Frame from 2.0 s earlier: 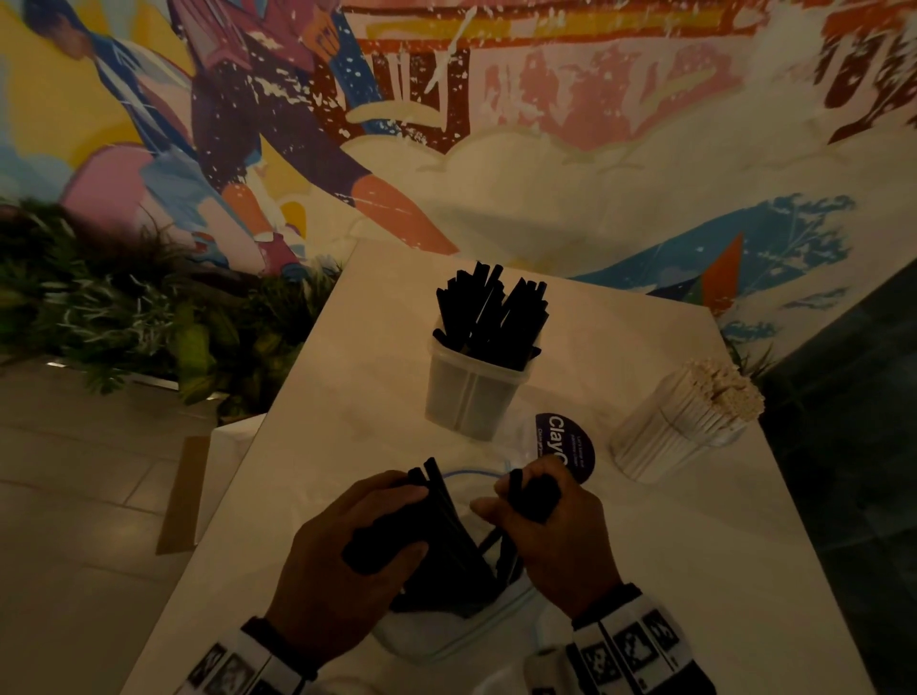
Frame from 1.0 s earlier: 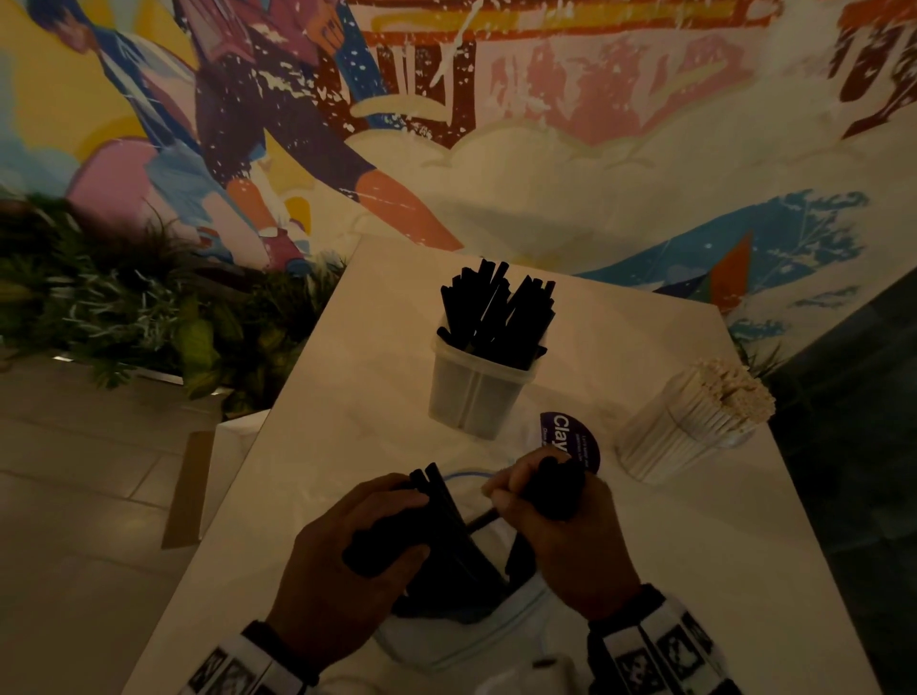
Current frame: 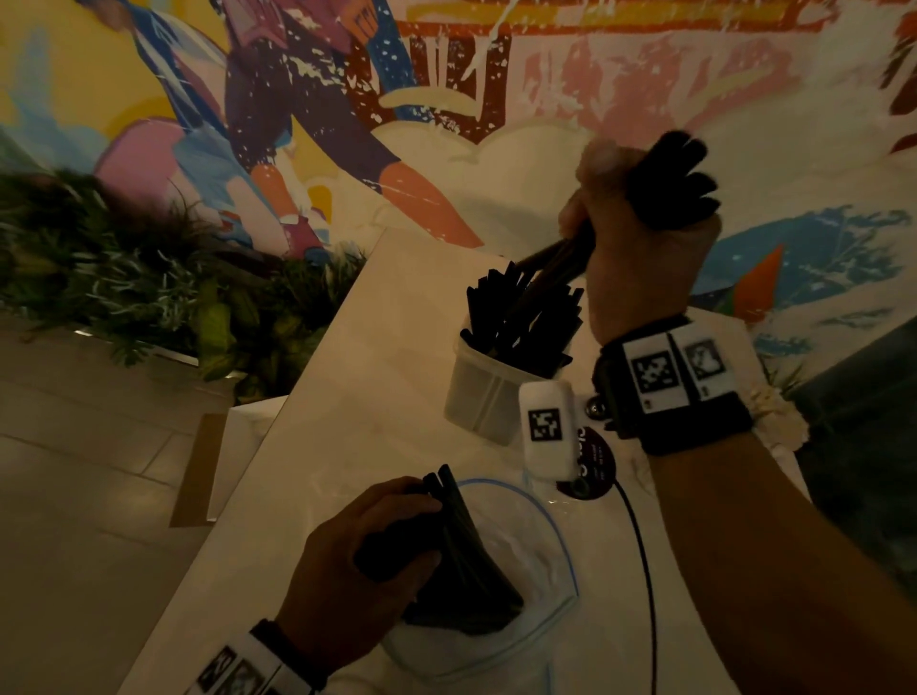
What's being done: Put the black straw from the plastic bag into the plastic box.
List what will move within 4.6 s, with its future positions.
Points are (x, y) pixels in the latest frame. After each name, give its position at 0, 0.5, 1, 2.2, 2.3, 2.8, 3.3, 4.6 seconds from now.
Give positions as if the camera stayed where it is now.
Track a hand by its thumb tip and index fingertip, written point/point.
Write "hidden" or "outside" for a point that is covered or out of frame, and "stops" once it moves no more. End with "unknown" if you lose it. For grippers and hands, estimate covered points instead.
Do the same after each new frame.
large bundle of black straws: (444, 562) (441, 557) (443, 558) (453, 569) (454, 571) (452, 583) stops
small bunch of black straws: (602, 232) (564, 294) (527, 323) hidden hidden hidden hidden hidden
small bunch of black straws: hidden hidden hidden hidden hidden (532, 552) (547, 547) (760, 259)
left hand: (436, 562)/(440, 502) (434, 557)/(437, 500) (436, 557)/(438, 502) (466, 580)/(452, 481) (470, 574)/(457, 487) (449, 572)/(458, 505) (447, 572)/(458, 510) (442, 574)/(446, 511)
right hand: (585, 152)/(588, 179) (543, 240)/(539, 273) (511, 275)/(538, 241) (467, 557)/(455, 490) (470, 556)/(463, 488) (497, 535)/(506, 541) (518, 540)/(533, 541) (708, 199)/(739, 157)

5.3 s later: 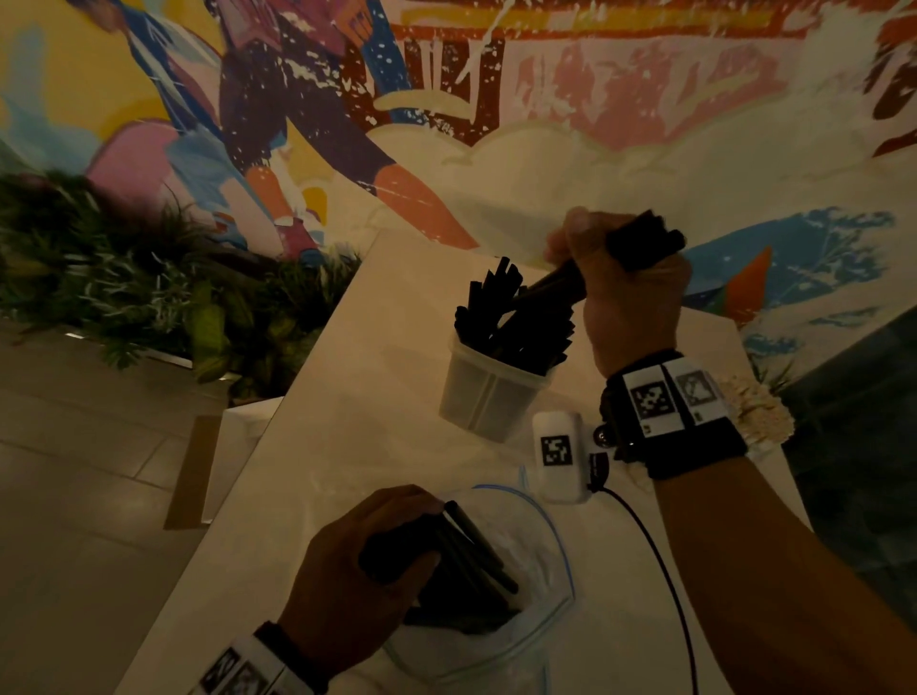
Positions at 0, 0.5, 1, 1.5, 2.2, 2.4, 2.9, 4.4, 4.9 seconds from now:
small bunch of black straws: (593, 269) (599, 279) (564, 296) (522, 323) hidden hidden hidden hidden hidden
small bunch of black straws: hidden hidden hidden hidden hidden hidden (533, 540) (805, 262) (587, 261)
left hand: (437, 560)/(442, 496) (437, 562)/(442, 499) (437, 563)/(441, 506) (438, 560)/(444, 502) (469, 571)/(449, 467) (460, 573)/(453, 486) (451, 574)/(453, 516) (449, 573)/(453, 515) (442, 564)/(453, 507)
right hand: (568, 214)/(559, 236) (588, 221)/(574, 245) (533, 258)/(542, 273) (489, 286)/(516, 272) (452, 578)/(461, 467) (450, 556)/(444, 490) (503, 532)/(498, 534) (720, 224)/(752, 229) (536, 251)/(542, 242)

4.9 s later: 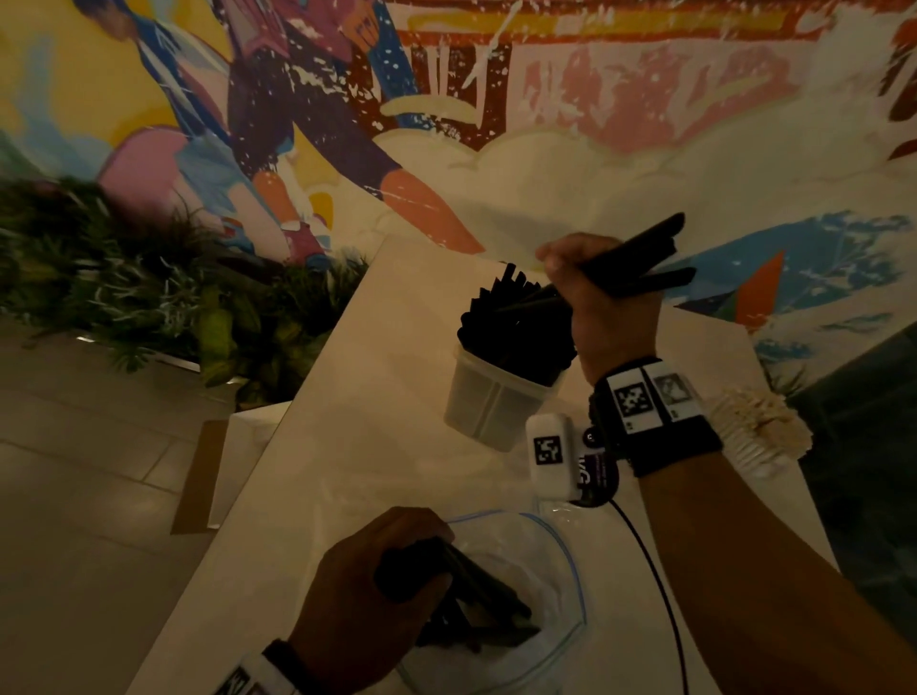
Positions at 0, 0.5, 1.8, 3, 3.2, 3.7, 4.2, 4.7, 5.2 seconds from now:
large bundle of black straws: (454, 592) (453, 593) (448, 590) (444, 589) (440, 598) stops
small bunch of black straws: (599, 272) (642, 247) hidden hidden hidden hidden hidden hidden hidden
small bunch of black straws: hidden hidden hidden hidden hidden (510, 584) (539, 567) (564, 533) (669, 251)
left hand: (450, 584)/(460, 525) (448, 583)/(454, 524) (444, 580)/(453, 524) (452, 664)/(434, 496) (448, 660)/(431, 497) (446, 622)/(451, 560) (443, 612)/(448, 558) stops
right hand: (546, 261)/(552, 253) (579, 239)/(598, 221) (470, 277)/(486, 225) (427, 640)/(458, 501) (438, 606)/(447, 526) (483, 577)/(479, 580) (513, 559)/(514, 580) (518, 545)/(528, 568) (578, 233)/(588, 222)

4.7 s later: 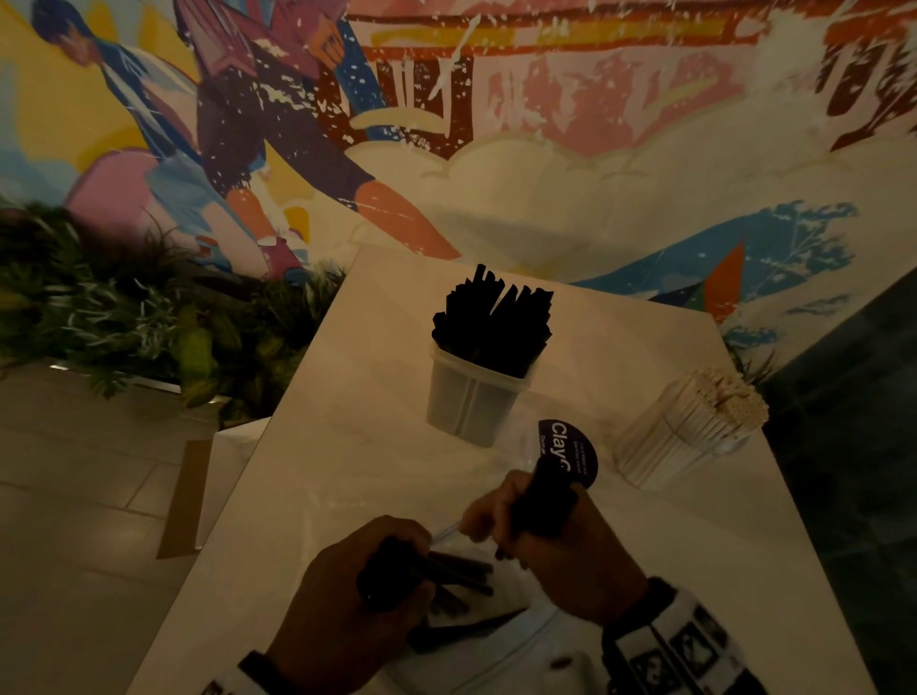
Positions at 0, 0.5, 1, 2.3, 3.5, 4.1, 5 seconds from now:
small bunch of black straws: (536, 509) (611, 239) (530, 290) hidden hidden hidden hidden
small bunch of black straws: hidden hidden hidden hidden (528, 550) (547, 523) (553, 280)
left hand: (427, 590)/(426, 539) (430, 589)/(428, 540) (424, 586)/(424, 533) (434, 588)/(415, 474) (429, 564)/(424, 533) (424, 564)/(418, 531) (411, 559)/(410, 521)
right hand: (495, 524)/(503, 543) (531, 228)/(536, 217) (484, 274)/(513, 278) (446, 600)/(428, 512) (509, 549)/(511, 556) (523, 525)/(532, 520) (523, 284)/(525, 278)

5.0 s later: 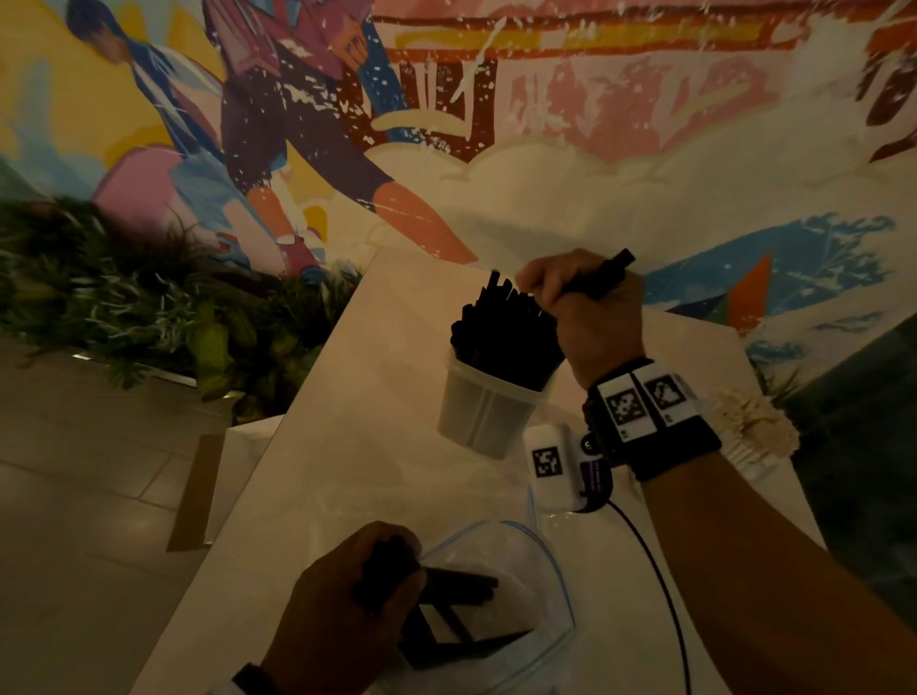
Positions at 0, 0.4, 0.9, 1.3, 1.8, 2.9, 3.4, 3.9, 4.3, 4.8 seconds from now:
large bundle of black straws: (423, 596) (423, 593) (421, 597) (423, 596) (424, 601) (440, 602) stops
small bunch of black straws: (576, 297) (606, 257) (578, 283) (529, 328) hidden hidden hidden hidden hidden hidden
small bunch of black straws: hidden hidden hidden hidden hidden (548, 572) (539, 562) (571, 539) (684, 318) (588, 267)
left hand: (417, 579)/(417, 541) (417, 578)/(417, 541) (413, 584)/(416, 543) (422, 584)/(420, 541) (424, 645)/(412, 501) (420, 577)/(456, 561) (406, 571)/(447, 558) (398, 569)/(439, 566) (395, 579)/(434, 579) (397, 569)/(437, 569)
right hand: (544, 298)/(547, 293) (562, 268)/(583, 248) (545, 269)/(593, 235) (500, 293)/(524, 266) (471, 422)/(470, 390) (535, 573)/(530, 576) (533, 560)/(520, 551) (561, 531)/(588, 520) (654, 304)/(718, 279) (558, 281)/(569, 263)

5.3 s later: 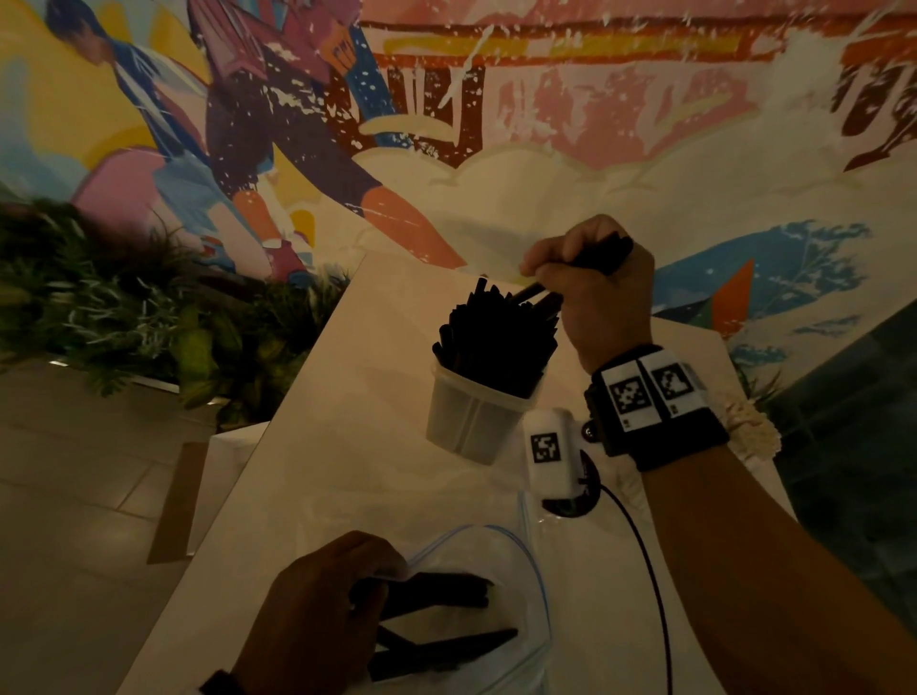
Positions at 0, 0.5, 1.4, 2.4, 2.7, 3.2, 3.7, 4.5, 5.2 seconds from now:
large bundle of black straws: (423, 612) (419, 613) (418, 606) (409, 587) (425, 568) (427, 574) (418, 604) (418, 592) (412, 590)
small bunch of black straws: hidden hidden hidden hidden hidden hidden (454, 573) (510, 561) (678, 229)
left hand: (386, 579)/(427, 572) (379, 586)/(419, 576) (383, 573)/(422, 566) (414, 666)/(396, 496) (451, 664)/(436, 504) (433, 575)/(439, 524) (435, 592)/(428, 556) (412, 564)/(413, 489) (401, 565)/(406, 499)
right hand: (542, 272)/(570, 251) (537, 291)/(551, 270) (458, 321)/(484, 297) (401, 603)/(405, 569) (394, 581)/(379, 537) (425, 581)/(424, 543) (428, 579)/(449, 594) (483, 568)/(474, 569) (667, 138)/(635, 220)

